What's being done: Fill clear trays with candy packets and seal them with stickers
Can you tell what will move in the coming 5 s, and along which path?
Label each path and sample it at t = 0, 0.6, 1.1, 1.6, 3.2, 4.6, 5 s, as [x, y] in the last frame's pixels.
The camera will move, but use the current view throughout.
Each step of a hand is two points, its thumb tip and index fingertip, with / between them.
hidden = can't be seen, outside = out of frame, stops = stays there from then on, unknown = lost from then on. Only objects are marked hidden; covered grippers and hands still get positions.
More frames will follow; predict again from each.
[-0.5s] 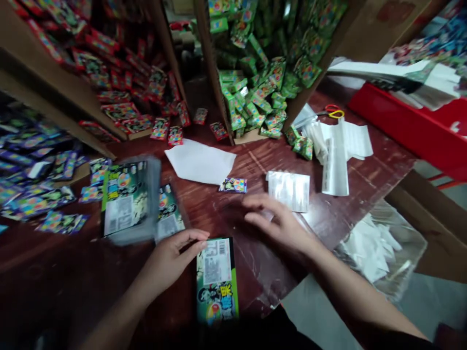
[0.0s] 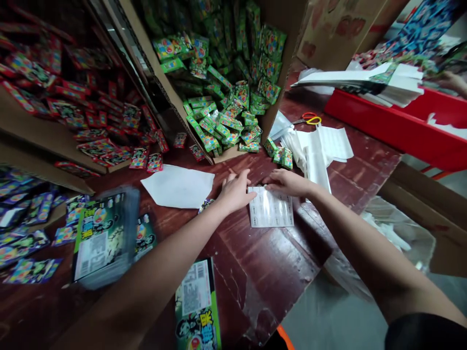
clear tray with green printed card: [197, 306] [197, 306] outside outside [209, 257] outside outside
left hand: [254, 193]/[250, 171] [199, 236]/[199, 224] [170, 294]/[174, 293] [170, 312]/[176, 300] [188, 320]/[175, 304] [136, 349]/[147, 339] outside
right hand: [266, 188]/[262, 186] [262, 225]/[252, 200] [174, 284]/[165, 246] [174, 304]/[166, 258] [233, 274]/[259, 231] [167, 339]/[180, 270] [163, 341]/[187, 259]

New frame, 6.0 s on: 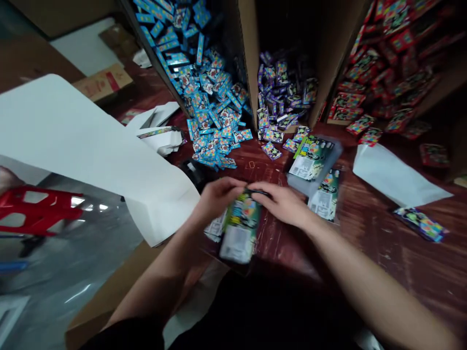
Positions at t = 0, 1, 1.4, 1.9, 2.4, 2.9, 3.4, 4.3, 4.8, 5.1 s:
clear tray with green printed card: [240, 226] [228, 198] stops
clear tray with green printed card: [312, 158] [310, 195] [321, 224] [333, 235] [331, 246] [318, 235] stops
blue candy packet: hidden hidden hidden hidden hidden [247, 128] [283, 155] [398, 239] [407, 233] [407, 233]
purple candy packet: hidden [275, 147] [275, 147] [275, 147] [275, 147] [269, 144] [382, 197] [447, 256] [408, 247] [408, 247]
left hand: [247, 189]/[249, 186] [318, 186]/[314, 186] [344, 226]/[354, 213] [362, 240]/[355, 232] [321, 210]/[316, 202] [249, 132]/[248, 126] [287, 156]/[299, 157] [385, 252]/[405, 226] [404, 203]/[415, 177] [381, 129]/[403, 119]
right hand: [258, 198]/[249, 191] [318, 233]/[308, 216] [370, 205]/[368, 192] [427, 236]/[409, 229] [344, 237]/[345, 242] [272, 146]/[277, 135] [372, 195]/[376, 182] [441, 243]/[453, 255] outside outside

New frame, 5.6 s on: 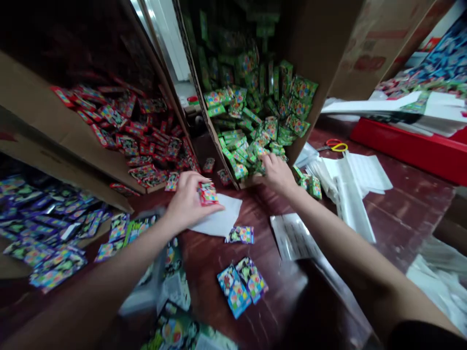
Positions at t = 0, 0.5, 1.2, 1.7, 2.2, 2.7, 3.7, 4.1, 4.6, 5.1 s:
clear tray with green printed card: [186, 332] [186, 332] [186, 332] [205, 346] outside outside [209, 344] [218, 340] [220, 339] [228, 332]
blue candy packet: [234, 291] [234, 291] [234, 291] [234, 291] [223, 312] outside hidden hidden hidden hidden
purple candy packet: [252, 279] hidden hidden [247, 302] [244, 303] [246, 308] [252, 318] outside hidden hidden
red candy packet: [209, 193] [270, 270] [274, 291] [265, 308] hidden hidden [273, 317] [262, 344] [261, 334] [260, 341]
green candy packet: [260, 166] [308, 226] [302, 288] [294, 292] [284, 296] [284, 296] hidden hidden [278, 339] outside
left hand: [223, 207]/[210, 183] [282, 299]/[270, 260] [286, 326]/[283, 267] outside outside outside outside/[211, 348] outside/[216, 334] outside/[222, 332] outside/[230, 331]
right hand: [260, 171]/[259, 158] [315, 225]/[314, 220] [297, 318]/[295, 265] outside/[243, 284] [229, 348]/[225, 294] outside outside/[244, 314] outside/[234, 332] outside/[253, 310] outside/[248, 316]

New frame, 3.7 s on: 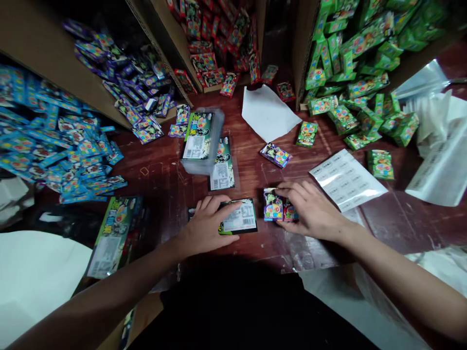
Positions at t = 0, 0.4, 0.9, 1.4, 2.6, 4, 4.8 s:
clear tray with green printed card: [228, 217] [234, 217] [237, 217] [243, 216] [260, 228] [263, 233] [277, 238]
small sticker sheet: [347, 180] [347, 180] [347, 180] [347, 180] [347, 180] [347, 180] [339, 174]
purple candy packet: [273, 205] [265, 217] hidden hidden hidden hidden hidden
red candy packet: [290, 211] [276, 219] [277, 215] [275, 219] hidden hidden hidden
green candy packet: hidden hidden [295, 216] [285, 219] hidden hidden hidden
left hand: [235, 236]/[241, 205] [241, 234]/[246, 200] [243, 233]/[251, 200] [248, 234]/[257, 201] [255, 207]/[248, 182] [265, 187]/[267, 189] [309, 201]/[307, 202]
right hand: [277, 223]/[272, 196] [272, 238]/[262, 201] [288, 234]/[280, 196] [282, 238]/[275, 197] [272, 203]/[274, 186] [287, 202]/[286, 193] [353, 158]/[345, 156]

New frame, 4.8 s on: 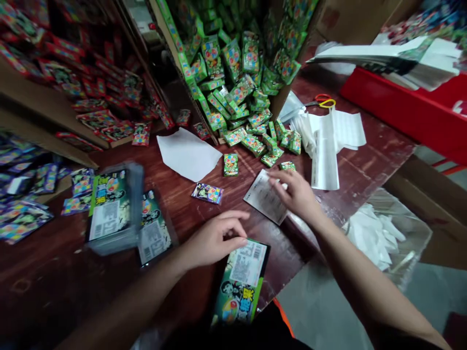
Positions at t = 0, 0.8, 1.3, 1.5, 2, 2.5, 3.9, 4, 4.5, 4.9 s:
clear tray with green printed card: [241, 284] [249, 279] [243, 283] [238, 285] [197, 261] [210, 307] [221, 304] [219, 310] [222, 319] outside
left hand: [244, 243]/[244, 244] [265, 233]/[264, 235] [245, 252]/[247, 241] [242, 254]/[241, 242] [164, 256]/[151, 244] [185, 294]/[181, 268] [202, 280]/[204, 271] [205, 280]/[206, 271] [191, 302]/[197, 282] outside
right hand: [266, 187]/[263, 184] [265, 189]/[261, 189] [254, 246]/[243, 212] [252, 246]/[243, 217] [237, 251]/[250, 210] [203, 273]/[208, 222] [232, 264]/[226, 247] [222, 283]/[223, 278] [214, 289]/[206, 279] [66, 330]/[53, 281]

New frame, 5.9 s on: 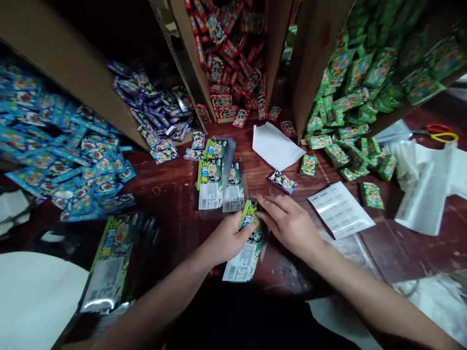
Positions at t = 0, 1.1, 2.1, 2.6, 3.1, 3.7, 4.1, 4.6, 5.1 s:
clear tray with green printed card: [244, 243] [259, 256] [262, 226] stops
blue candy packet: hidden hidden hidden [101, 165] [157, 175] [292, 219] [303, 216] [310, 229] [310, 229]
purple candy packet: hidden hidden [154, 157] [159, 149] [166, 139] [318, 243] [336, 240] [326, 239] [326, 239]
green candy packet: [309, 165] [309, 165] [309, 165] [309, 165] [309, 165] [309, 165] [309, 165] [309, 165] [318, 156]
left hand: [261, 224]/[264, 216] [267, 269]/[269, 241] [101, 184]/[87, 176] [112, 176]/[94, 156] [183, 180]/[154, 161] [309, 237]/[305, 213] [307, 228]/[321, 199] [322, 205]/[327, 180] [243, 117]/[245, 109]

